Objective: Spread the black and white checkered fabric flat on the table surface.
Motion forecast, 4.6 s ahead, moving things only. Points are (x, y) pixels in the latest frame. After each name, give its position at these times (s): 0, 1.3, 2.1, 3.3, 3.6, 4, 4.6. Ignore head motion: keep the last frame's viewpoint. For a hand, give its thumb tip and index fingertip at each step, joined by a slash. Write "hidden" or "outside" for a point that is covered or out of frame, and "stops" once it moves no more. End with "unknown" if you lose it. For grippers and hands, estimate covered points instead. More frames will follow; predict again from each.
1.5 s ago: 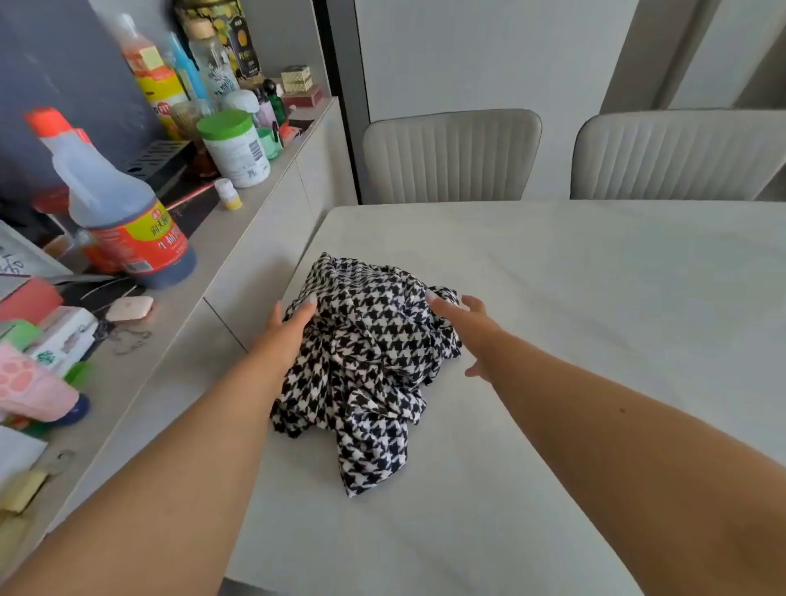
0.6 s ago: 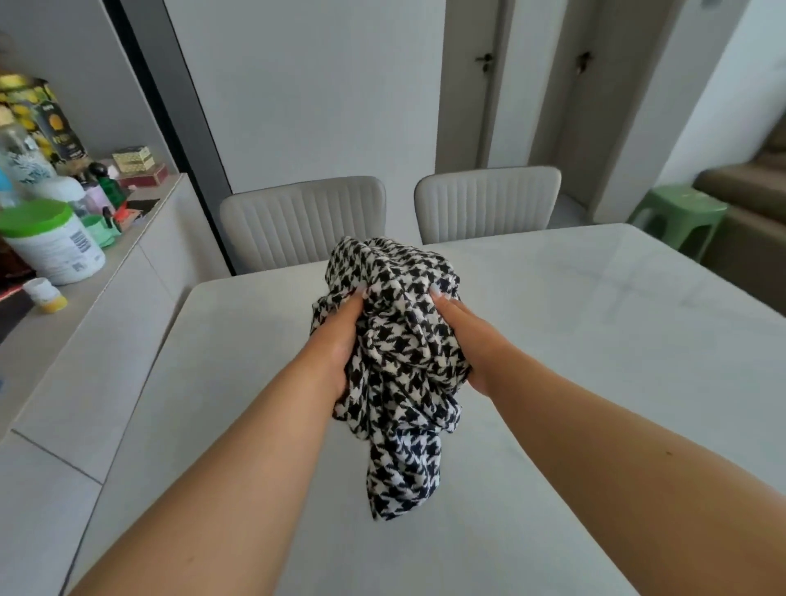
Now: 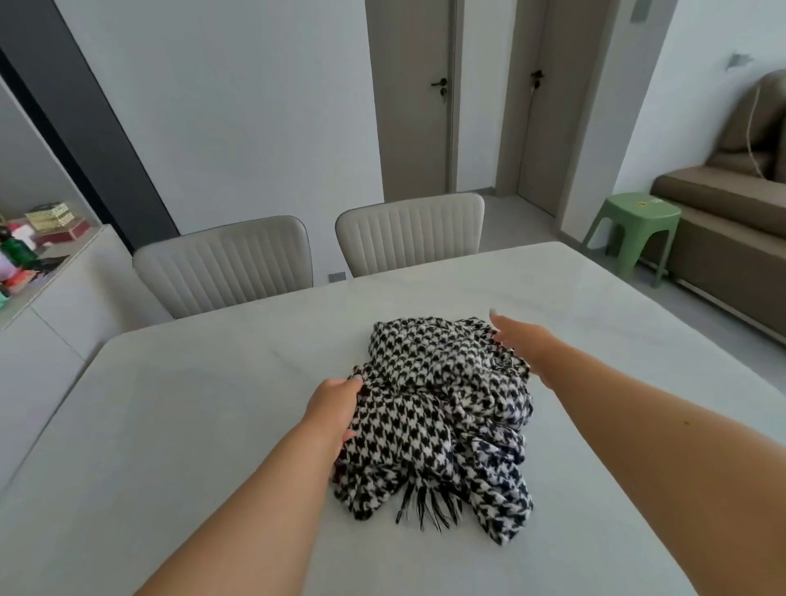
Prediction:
black and white houndstooth fringed fabric: (436, 406) (397, 405) (416, 437) (397, 412) (398, 419) (401, 444) (379, 440)
left hand: (357, 375)/(356, 383) (251, 362)/(264, 384) (308, 456)/(287, 464) (213, 450)/(201, 473) (313, 473)/(313, 487) (211, 487)/(216, 475) (155, 424)/(144, 427)
right hand: (487, 308)/(488, 334) (499, 337)/(511, 360) (421, 427)/(451, 438) (430, 400)/(433, 366) (433, 437)/(426, 414) (464, 461)/(454, 433) (417, 429)/(421, 426)

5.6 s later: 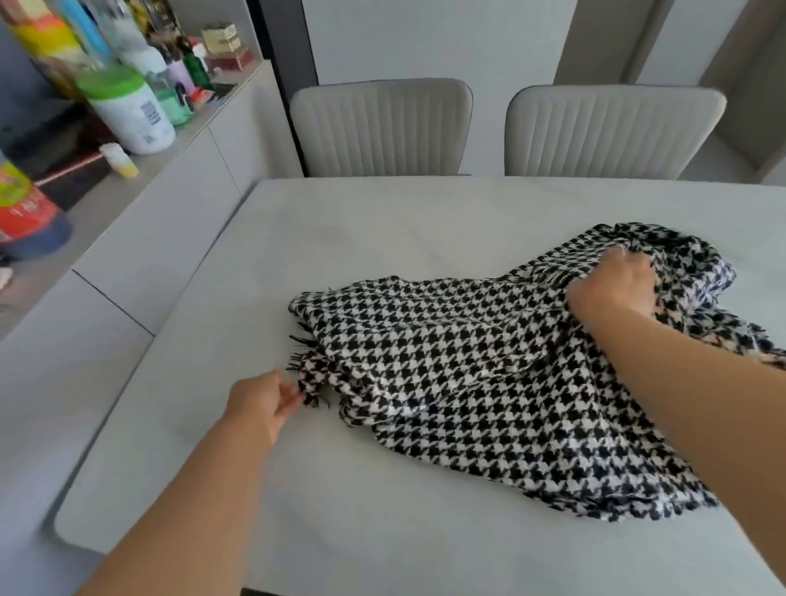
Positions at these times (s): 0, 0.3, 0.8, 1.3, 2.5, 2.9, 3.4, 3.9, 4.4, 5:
black and white houndstooth fringed fabric: (553, 375) (553, 354) (531, 333) (520, 399) (490, 422) (521, 384) (492, 395) (482, 380) (489, 348) (492, 321)
left hand: (289, 373)/(293, 370) (347, 361)/(354, 368) (261, 356)/(276, 354) (201, 386)/(203, 388) (253, 418)/(243, 421) (168, 445)/(156, 455) (158, 379)/(142, 374) (268, 424)/(245, 460) (207, 487)/(208, 488) (248, 463)/(188, 442)
right hand: (583, 291)/(617, 265) (387, 406)/(384, 373) (345, 342)/(372, 314) (393, 268)/(396, 278) (330, 363)/(352, 346) (462, 262)/(474, 245) (355, 212)/(366, 189) (375, 347)/(398, 344) (530, 314)/(571, 310) (374, 350)/(397, 314)

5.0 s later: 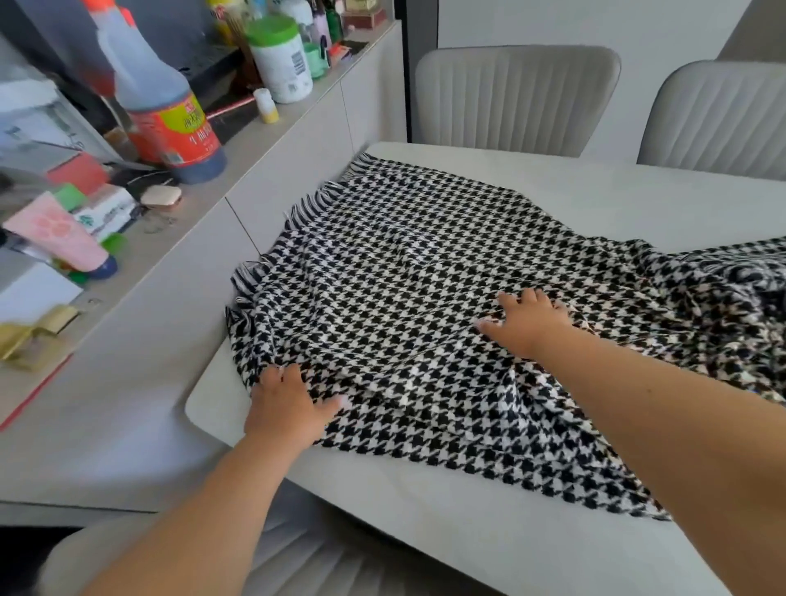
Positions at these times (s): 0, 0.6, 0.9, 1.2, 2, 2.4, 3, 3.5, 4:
black and white houndstooth fringed fabric: (589, 320) (602, 346) (587, 357) (559, 346) (541, 316) stops
left hand: (343, 397)/(292, 367) (468, 467)/(460, 432) (490, 482)/(481, 483) (609, 466)/(594, 470) outside unknown
right hand: (474, 321)/(499, 290) (497, 429)/(510, 419) (574, 470)/(595, 477) outside unknown

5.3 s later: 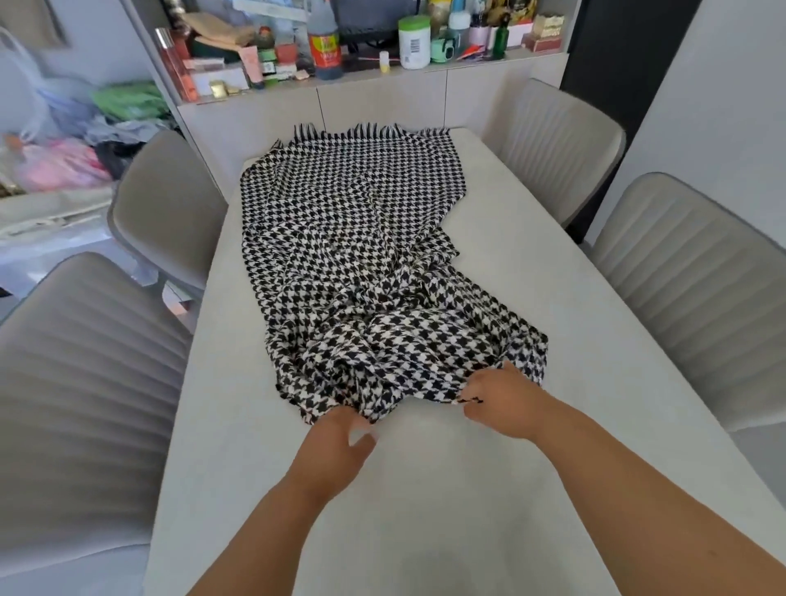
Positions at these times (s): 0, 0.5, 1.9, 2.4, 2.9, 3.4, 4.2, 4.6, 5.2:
black and white houndstooth fringed fabric: (362, 270) (359, 306) (366, 314) (376, 314) (387, 315) (400, 331) (404, 364) (415, 414) (416, 416)
left hand: (376, 427)/(372, 430) (292, 444)/(249, 471) (249, 462)/(263, 465) unknown
right hand: (462, 402)/(468, 402) (487, 354)/(500, 342) (537, 371)/(567, 383) unknown

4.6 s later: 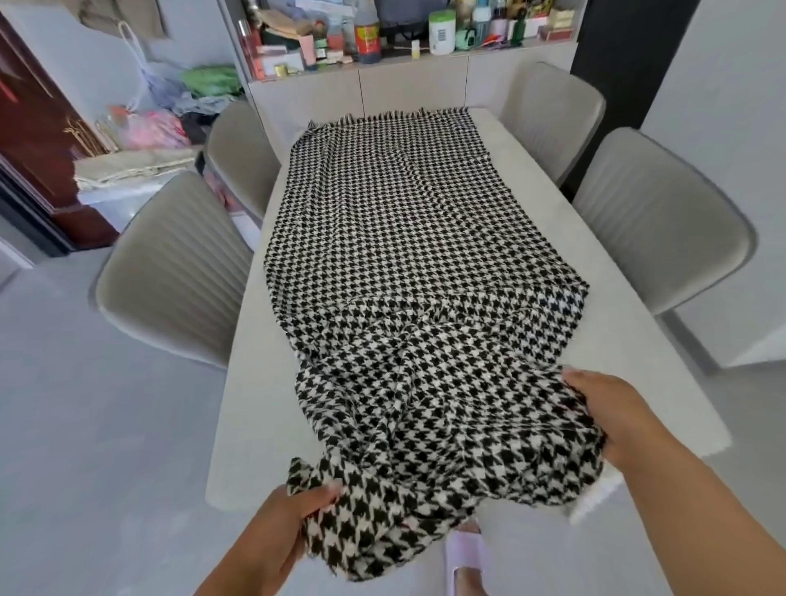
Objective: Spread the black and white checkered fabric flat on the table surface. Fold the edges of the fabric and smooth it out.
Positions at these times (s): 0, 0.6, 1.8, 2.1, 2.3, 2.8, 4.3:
black and white houndstooth fringed fabric: (411, 270) (413, 272) (415, 286) (412, 283) (415, 283) (414, 283) (374, 263)
left hand: (347, 496)/(348, 491) (355, 471)/(335, 471) (276, 471)/(266, 472) (275, 472)/(238, 461) (266, 463)/(248, 471) (276, 468)/(264, 448) (664, 309)/(622, 291)
right hand: (555, 369)/(547, 379) (539, 428)/(538, 452) (645, 430)/(663, 423) (618, 409)/(664, 402) (524, 431)/(544, 403) (531, 413)/(556, 386) (737, 255)/(722, 238)

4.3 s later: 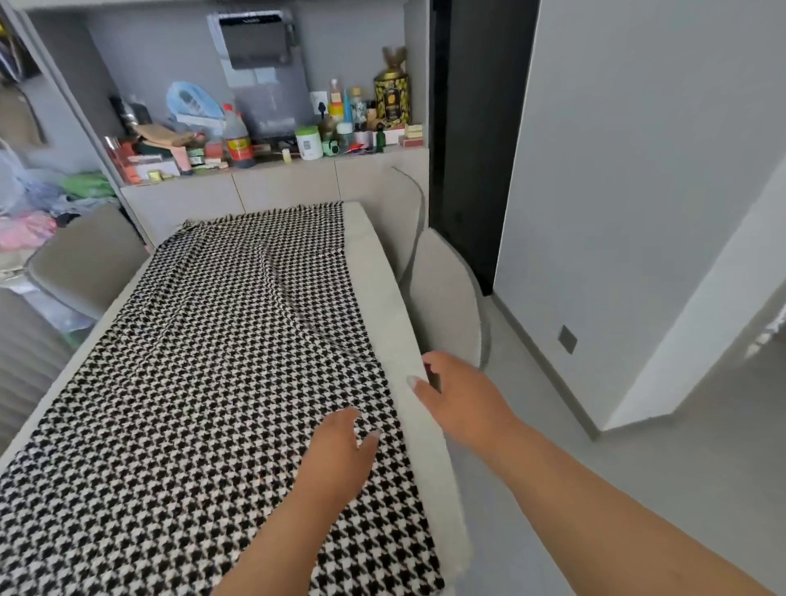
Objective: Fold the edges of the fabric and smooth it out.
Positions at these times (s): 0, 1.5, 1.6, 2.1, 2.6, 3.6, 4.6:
black and white houndstooth fringed fabric: (221, 375) (221, 375) (221, 375) (202, 380) (227, 399) (240, 363) (160, 466)
left hand: (377, 426)/(358, 403) (392, 268)/(378, 275) (389, 264)/(375, 271) (348, 268)/(327, 277) (350, 273)/(343, 287) (355, 248)/(341, 253) (375, 256)/(363, 267)
right hand: (412, 374)/(423, 351) (420, 191)/(412, 194) (411, 190)/(402, 194) (343, 227)/(335, 229) (336, 237)/(336, 243) (336, 217)/(345, 220) (328, 227)/(336, 231)

